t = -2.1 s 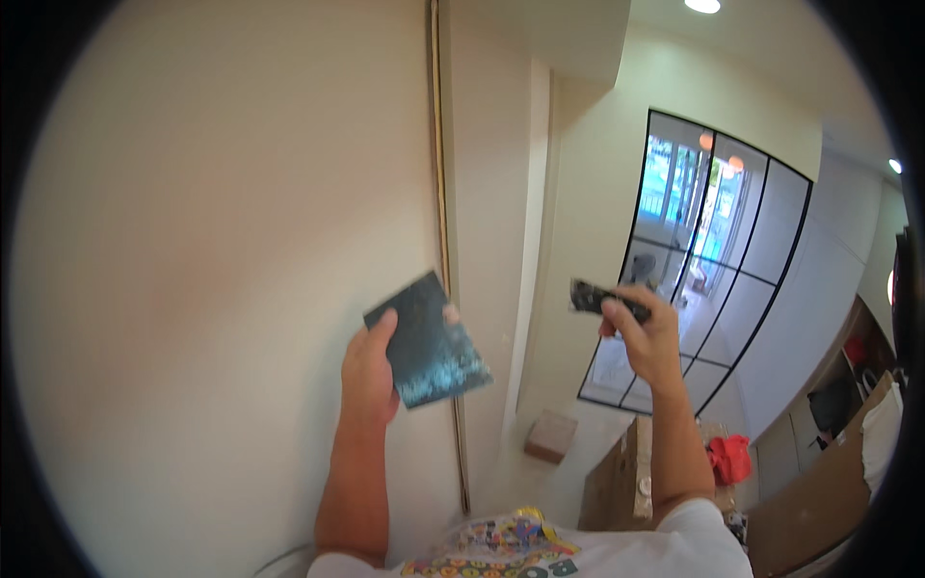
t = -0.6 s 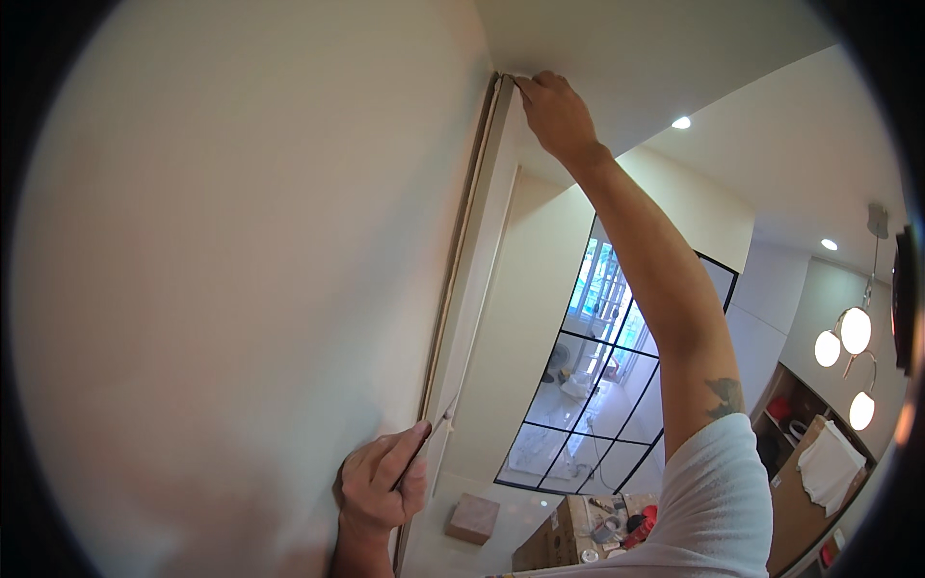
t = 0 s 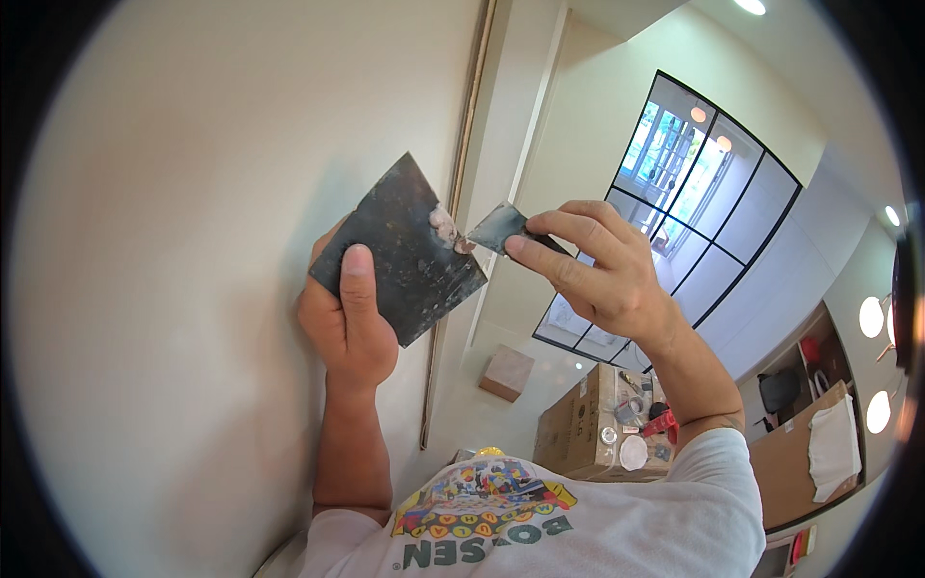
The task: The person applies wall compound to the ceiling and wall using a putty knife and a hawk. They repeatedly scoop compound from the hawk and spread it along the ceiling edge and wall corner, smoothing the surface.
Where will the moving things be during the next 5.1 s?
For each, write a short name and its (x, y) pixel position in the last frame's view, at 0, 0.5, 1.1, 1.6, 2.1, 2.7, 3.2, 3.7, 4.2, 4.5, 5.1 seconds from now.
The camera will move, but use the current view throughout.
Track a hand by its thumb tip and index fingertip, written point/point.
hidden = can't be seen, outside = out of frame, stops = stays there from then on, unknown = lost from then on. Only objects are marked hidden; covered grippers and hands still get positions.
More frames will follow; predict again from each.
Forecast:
dark rectangular metal plate (hawk): (400, 251) (404, 232) (421, 252) (420, 250) (423, 255) (423, 248) (421, 251) (425, 249) stops
small black-handled putty knife: (513, 234) (514, 253) outside outside outside outside outside outside outside stops
left hand: (353, 253)/(374, 221) (370, 232)/(379, 207) (403, 265)/(398, 228) (408, 263)/(400, 225) (409, 268)/(405, 231) (410, 259)/(407, 221) (412, 263)/(405, 224) (411, 262)/(410, 225) stops
right hand: (553, 267)/(515, 242) (553, 265)/(519, 247) outside outside outside outside outside outside outside outside outside

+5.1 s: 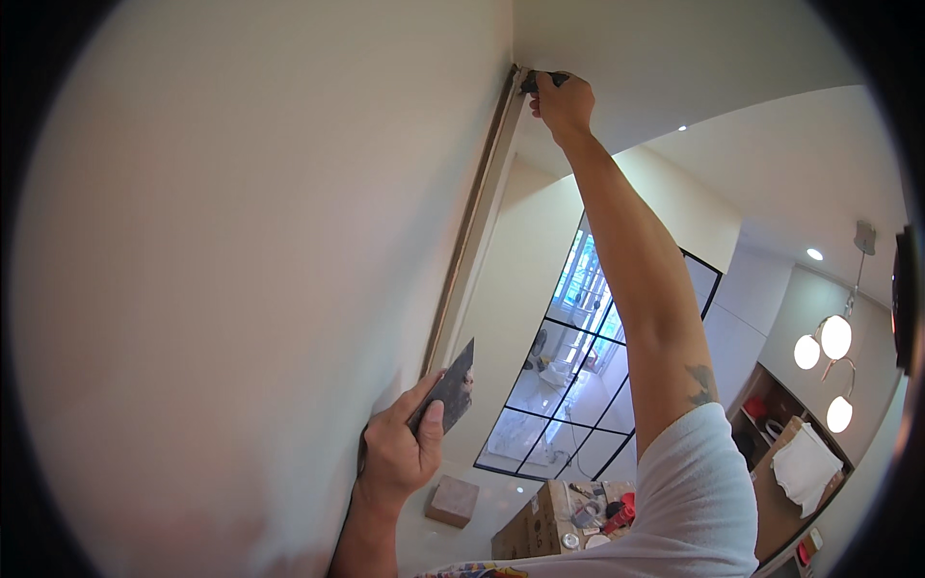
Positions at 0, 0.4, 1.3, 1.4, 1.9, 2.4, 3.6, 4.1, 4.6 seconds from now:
dark rectangular metal plate (hawk): (449, 392) (450, 391) (451, 389) (453, 387) (456, 389) (462, 415) (495, 503) (486, 526) (505, 535)
small black-handled putty knife: (542, 81) (547, 81) (550, 92) (547, 89) (548, 101) (559, 396) (545, 543) outside outside
left hand: (439, 401)/(434, 371) (439, 402)/(435, 372) (445, 399)/(439, 369) (445, 398)/(439, 369) (447, 401)/(441, 371) (441, 400)/(453, 389) (485, 481)/(488, 481) (482, 506)/(488, 508) (503, 513)/(511, 518)
right hand: (539, 74)/(536, 86) (547, 77)/(547, 90) (552, 85)/(548, 97) (548, 82)/(545, 94) (546, 95)/(547, 114) (560, 405)/(555, 395) (555, 548)/(551, 562) outside outside

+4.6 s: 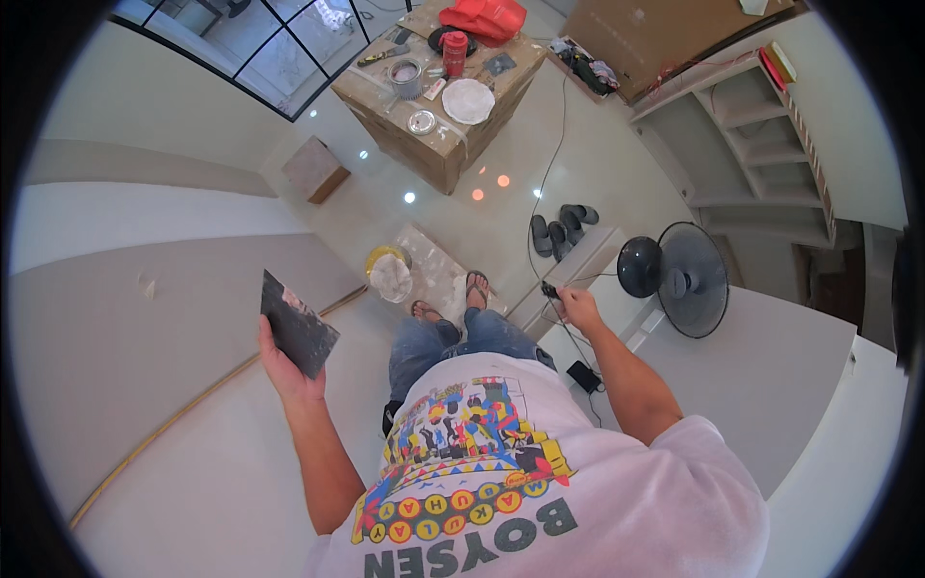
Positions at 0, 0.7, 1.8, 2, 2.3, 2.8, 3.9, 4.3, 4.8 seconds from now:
dark rectangular metal plate (hawk): (296, 325) (328, 317) (502, 121) (492, 109) (489, 90) (489, 79) (508, 45) (490, 45) (506, 37)
small black-handled putty knife: (552, 292) (545, 288) (592, 162) (597, 123) (519, 62) (513, 68) (501, 43) (495, 40) (488, 35)
left hand: (263, 319)/(279, 298) (289, 309)/(308, 289) (484, 117)/(489, 110) (478, 107)/(482, 99) (474, 85)/(481, 82) (478, 74)/(479, 72) (509, 60)/(507, 38) (494, 56)/(485, 38) (505, 49)/(496, 32)
right hand: (561, 289)/(558, 302) (550, 303)/(556, 308) (600, 175)/(592, 180) (603, 131)/(593, 132) (529, 71)/(524, 66) (539, 71)/(521, 63) (502, 45)/(510, 51) (505, 39)/(510, 47) (497, 39)/(487, 39)

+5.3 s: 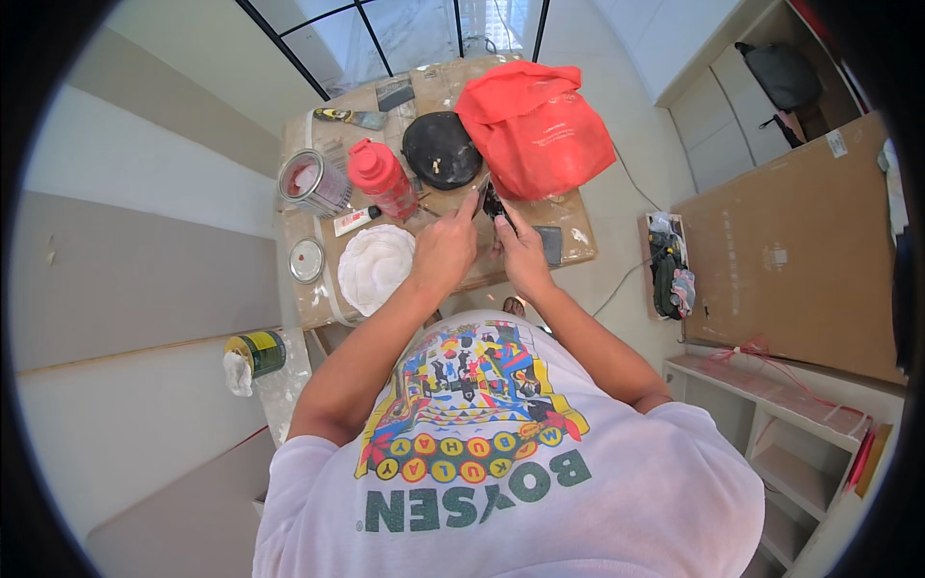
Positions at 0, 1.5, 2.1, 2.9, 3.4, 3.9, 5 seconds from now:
dark rectangular metal plate (hawk): (478, 201) (437, 240) (445, 208) (451, 229) (483, 220) (475, 215) (491, 223)
small black-handled putty knife: (496, 208) (490, 235) (485, 237) (489, 188) (498, 214) (502, 211) (509, 215)
left hand: (472, 229)/(475, 200) (417, 223)/(429, 218) (432, 191)/(434, 183) (441, 208)/(442, 199) (467, 245)/(471, 221) (457, 248)/(472, 213) (474, 255)/(492, 221)
right hand: (497, 217)/(491, 200) (519, 262)/(499, 239) (514, 274)/(489, 247) (509, 217)/(499, 192) (508, 221)/(504, 239) (516, 217)/(511, 239) (513, 216)/(507, 228)

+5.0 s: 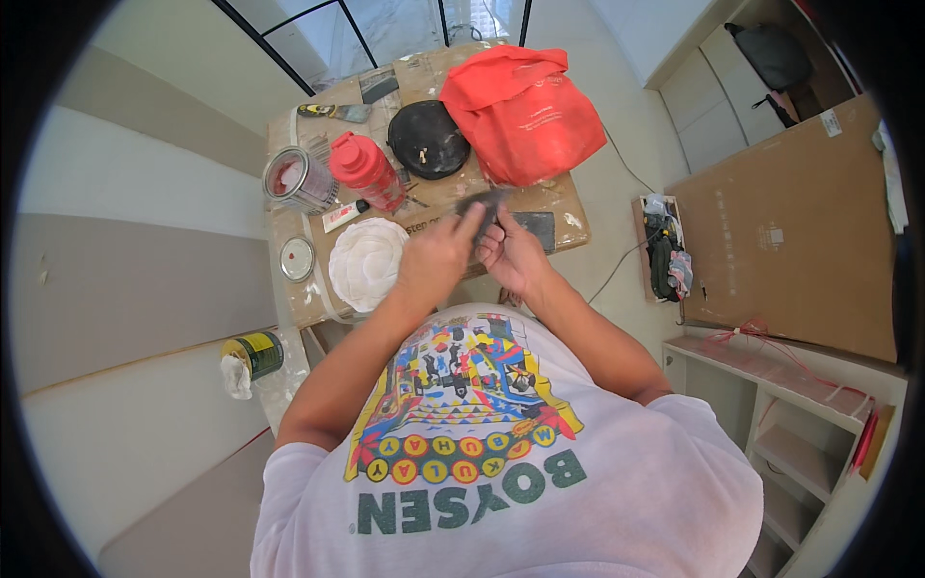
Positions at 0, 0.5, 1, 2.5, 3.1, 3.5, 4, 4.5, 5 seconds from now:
dark rectangular metal plate (hawk): (480, 211) (464, 202) (448, 197) (394, 286) (367, 313) (355, 315) (364, 296) (474, 235) (487, 249)
small black-handled putty knife: (499, 202) (504, 183) (482, 192) (501, 276) (521, 313) (489, 272) (488, 255) hidden hidden
left hand: (464, 244)/(481, 209) (449, 234)/(454, 202) (447, 218)/(442, 196) (382, 271)/(395, 291) (355, 295)/(370, 303) (341, 300)/(357, 306) (342, 281)/(357, 279) (460, 289)/(465, 266) (478, 328)/(490, 287)
right hand: (503, 203)/(497, 216) (502, 192)/(498, 208) (494, 209)/(490, 213) (511, 270)/(511, 284) (528, 314)/(530, 332) (499, 269)/(500, 284) (497, 261)/(499, 258) (466, 249)/(479, 238) (487, 235)/(492, 240)

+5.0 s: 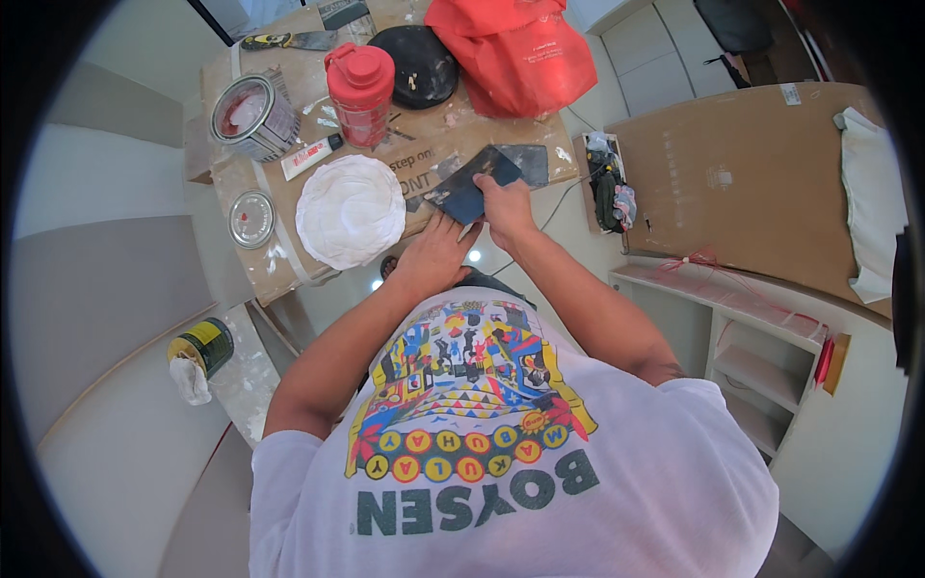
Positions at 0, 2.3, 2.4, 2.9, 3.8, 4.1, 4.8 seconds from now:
dark rectangular metal plate (hawk): (473, 185) (433, 186) (420, 189) (390, 196) (382, 203) (388, 198) (424, 192)
small black-handled putty knife: hidden (461, 202) (465, 197) (457, 187) (448, 178) (455, 183) (500, 188)
left hand: (470, 270)/(480, 225) (409, 174)/(408, 151) (392, 188)/(387, 168) (358, 188)/(365, 181) (399, 204)/(420, 208) (401, 197)/(416, 205) (402, 168)/(412, 170)
right hand: (474, 170)/(476, 175) (443, 214)/(443, 166) (459, 217)/(474, 184) (460, 205)/(474, 190) (453, 198)/(466, 186) (462, 203)/(466, 182) (529, 216)/(518, 193)

